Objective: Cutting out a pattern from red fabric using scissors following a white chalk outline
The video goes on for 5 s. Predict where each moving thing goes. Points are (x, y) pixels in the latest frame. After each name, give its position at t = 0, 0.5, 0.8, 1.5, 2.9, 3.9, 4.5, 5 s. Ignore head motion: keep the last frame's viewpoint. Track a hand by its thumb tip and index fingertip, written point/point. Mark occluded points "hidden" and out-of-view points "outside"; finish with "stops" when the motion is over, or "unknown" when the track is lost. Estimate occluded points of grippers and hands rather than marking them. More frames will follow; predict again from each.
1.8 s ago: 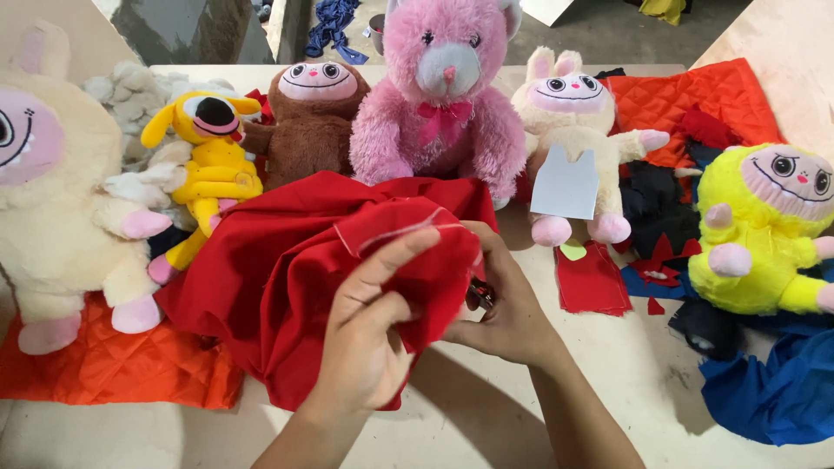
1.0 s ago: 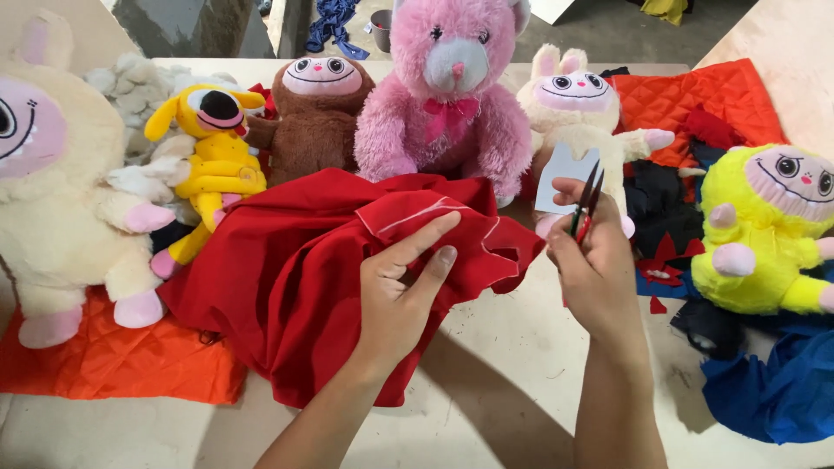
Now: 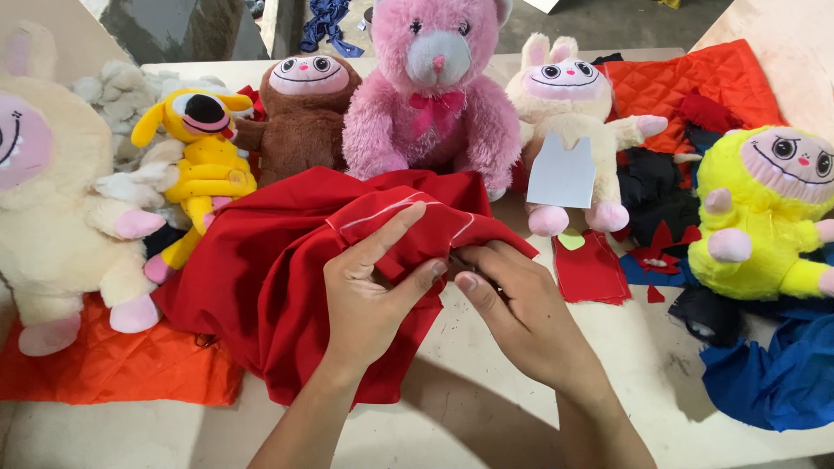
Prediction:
small red-handled snip scissors: (460, 264) (473, 256) (467, 254) (491, 249) (515, 269) (531, 311) (484, 314) (462, 300)
left hand: (441, 261)/(421, 206) (456, 264)/(425, 221) (450, 264)/(415, 215) (463, 328)/(450, 237) (419, 255)/(432, 226) (444, 290)/(447, 280) (457, 293)/(458, 266) (439, 269)/(428, 254)
right hand: (461, 273)/(446, 263) (483, 242)/(483, 282) (474, 245)/(467, 279) (499, 231)/(492, 269) (479, 311)/(481, 273) (514, 345)/(499, 291) (481, 321)/(489, 315) (465, 288)/(519, 326)

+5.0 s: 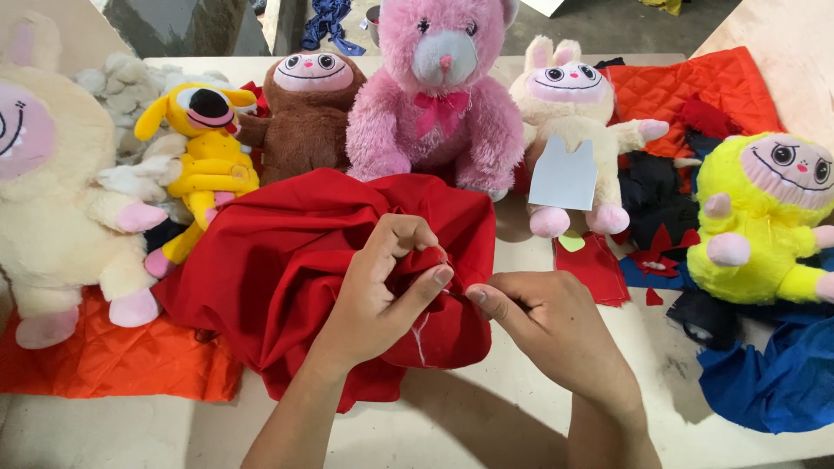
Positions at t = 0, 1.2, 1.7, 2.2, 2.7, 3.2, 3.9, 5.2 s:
small red-handled snip scissors: (467, 298) (462, 318) (451, 319) (451, 315) (450, 306) (436, 306) (437, 307) (433, 313)
left hand: (445, 267)/(435, 251) (441, 332)/(464, 292) (445, 328)/(460, 285) (443, 321)/(462, 279) (437, 315)/(455, 271) (437, 308)/(450, 267) (436, 310)/(456, 268) (438, 316)/(460, 276)
right hand: (470, 287)/(522, 324) (464, 307)/(492, 335) (459, 316)/(466, 332) (454, 308)/(492, 332) (455, 298)/(476, 330) (442, 294)/(474, 325) (442, 299)/(484, 326) (440, 307)/(470, 328)

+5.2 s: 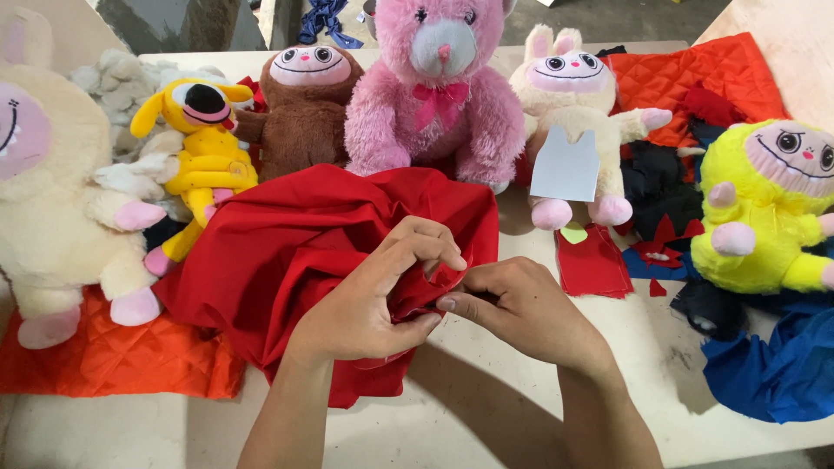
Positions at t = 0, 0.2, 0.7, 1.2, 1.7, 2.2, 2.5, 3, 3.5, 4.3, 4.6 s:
small red-handled snip scissors: (434, 307) (435, 307) (551, 264) (544, 211) (558, 232) (580, 222) (509, 242) (485, 239) (447, 247) (457, 246) (455, 245)
left hand: (439, 311)/(461, 269) (439, 311)/(462, 268) (429, 279)/(439, 251) (435, 269)/(393, 297) (409, 221)/(421, 218) (351, 205)/(386, 184) (386, 235)/(401, 198) (403, 243)/(399, 206) (434, 239)/(402, 195) (448, 248)/(413, 216) (442, 252)/(396, 213)
right hand: (441, 301)/(472, 322) (440, 302)/(483, 323) (514, 279)/(510, 267) (501, 234)/(514, 253) (497, 245)/(504, 246) (579, 234)/(554, 222) (513, 262)/(489, 275) (501, 239)/(475, 282) (471, 248)/(441, 274) (468, 249)/(467, 298) (473, 245)/(446, 285)

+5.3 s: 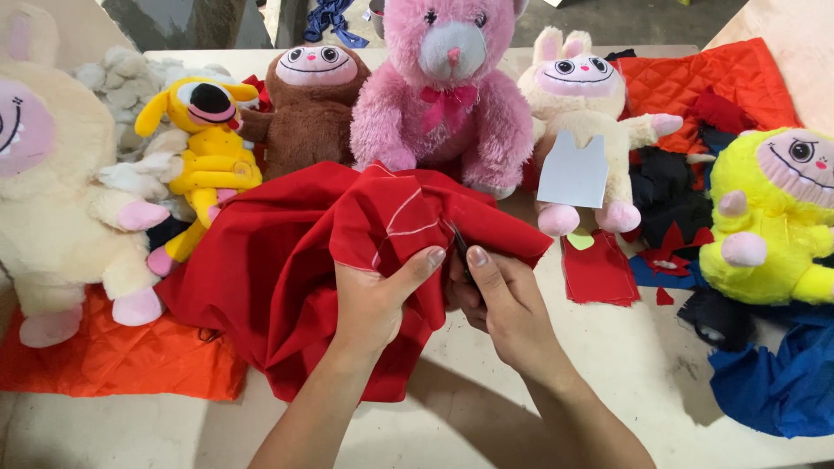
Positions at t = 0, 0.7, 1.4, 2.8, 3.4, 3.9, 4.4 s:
small red-handled snip scissors: (461, 248) (470, 249) (476, 255) (518, 331) (481, 310) (468, 299) (470, 296)
left hand: (441, 254)/(398, 202) (444, 254)/(409, 207) (451, 267)/(419, 212) (447, 311)/(435, 240) (445, 311)/(437, 240) (442, 307)/(434, 231) (439, 305)/(433, 233)
right hand: (480, 245)/(451, 281) (489, 242)/(465, 286) (491, 250)/(473, 293) (544, 336)/(511, 338) (495, 307)/(506, 352) (483, 297)/(490, 330) (486, 296)/(500, 327)

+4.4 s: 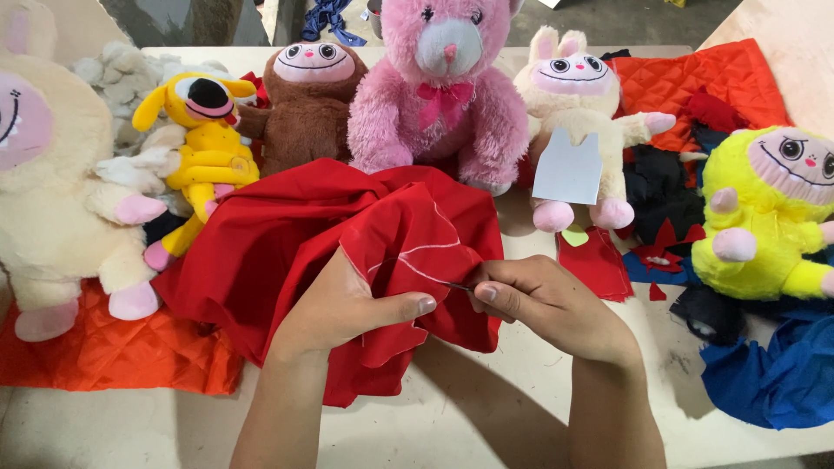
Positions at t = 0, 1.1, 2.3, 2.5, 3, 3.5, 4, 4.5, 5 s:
small red-handled snip scissors: (464, 288) (459, 289) (487, 293) (473, 294) (455, 282) (452, 279) (453, 275) stops
left hand: (434, 296)/(428, 226) (449, 301)/(444, 247) (428, 281)/(425, 229) (441, 296)/(433, 225) (447, 293)/(449, 240) (446, 287)/(443, 228) (445, 286)/(435, 216) (458, 287)/(446, 226) (454, 289)/(440, 218)
right hand: (480, 287)/(494, 318) (470, 289)/(489, 319) (506, 289)/(517, 325) (492, 291)/(507, 322) (468, 282)/(490, 313) (462, 279)/(480, 311) (467, 275)/(487, 309) (464, 271)/(477, 303) (463, 271)/(482, 302)

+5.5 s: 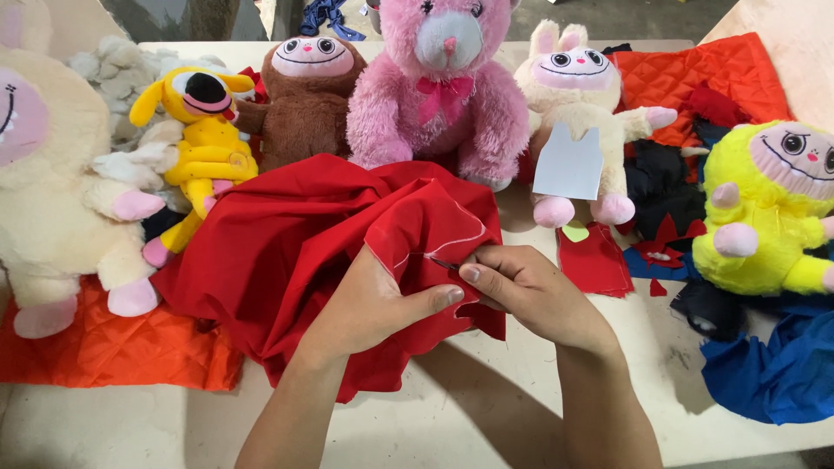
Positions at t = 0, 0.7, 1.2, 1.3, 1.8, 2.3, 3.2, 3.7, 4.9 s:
small red-handled snip scissors: (450, 266) (539, 235) (472, 237) (457, 240) (537, 187) (520, 268) (477, 262) (467, 260) (459, 258)
left hand: (462, 285)/(450, 227) (437, 260)/(453, 273) (355, 200)/(360, 189) (374, 204)/(369, 197) (377, 215)/(369, 151) (438, 274)/(453, 245) (459, 279)/(455, 220) (464, 283)/(459, 222) (451, 274)/(462, 225)
right hand: (465, 266)/(476, 300) (505, 254)/(509, 221) (438, 268)/(440, 218) (426, 255)/(422, 225) (531, 203)/(532, 172) (522, 275)/(516, 279) (492, 243)/(527, 287) (482, 244)/(505, 287) (476, 244)/(494, 287)

